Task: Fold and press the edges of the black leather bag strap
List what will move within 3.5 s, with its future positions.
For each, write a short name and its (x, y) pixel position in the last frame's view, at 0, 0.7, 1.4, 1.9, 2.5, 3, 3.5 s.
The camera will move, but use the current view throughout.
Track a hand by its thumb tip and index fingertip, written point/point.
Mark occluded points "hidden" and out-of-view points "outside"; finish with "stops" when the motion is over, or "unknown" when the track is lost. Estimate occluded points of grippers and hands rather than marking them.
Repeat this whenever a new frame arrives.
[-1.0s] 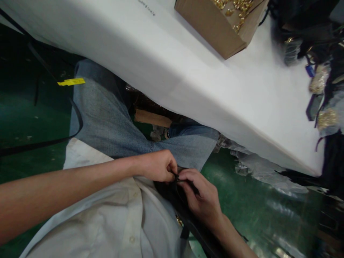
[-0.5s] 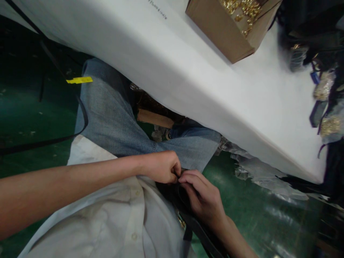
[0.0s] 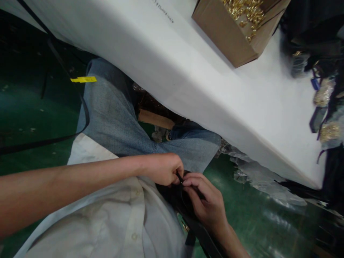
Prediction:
black leather bag with strap: (188, 213) (184, 213) (176, 219) (176, 215) (181, 214) (184, 214) (186, 214)
left hand: (176, 184)/(180, 189) (174, 186)/(179, 191) (162, 190)/(172, 192) (157, 187)/(179, 174) (169, 179)/(177, 185) (172, 174)/(182, 176) (166, 183)/(176, 185)
right hand: (188, 184)/(184, 186) (187, 189)/(183, 189) (180, 193)/(176, 187) (180, 190)/(179, 188) (182, 189)/(179, 186) (186, 186)/(180, 181) (189, 186)/(186, 183)

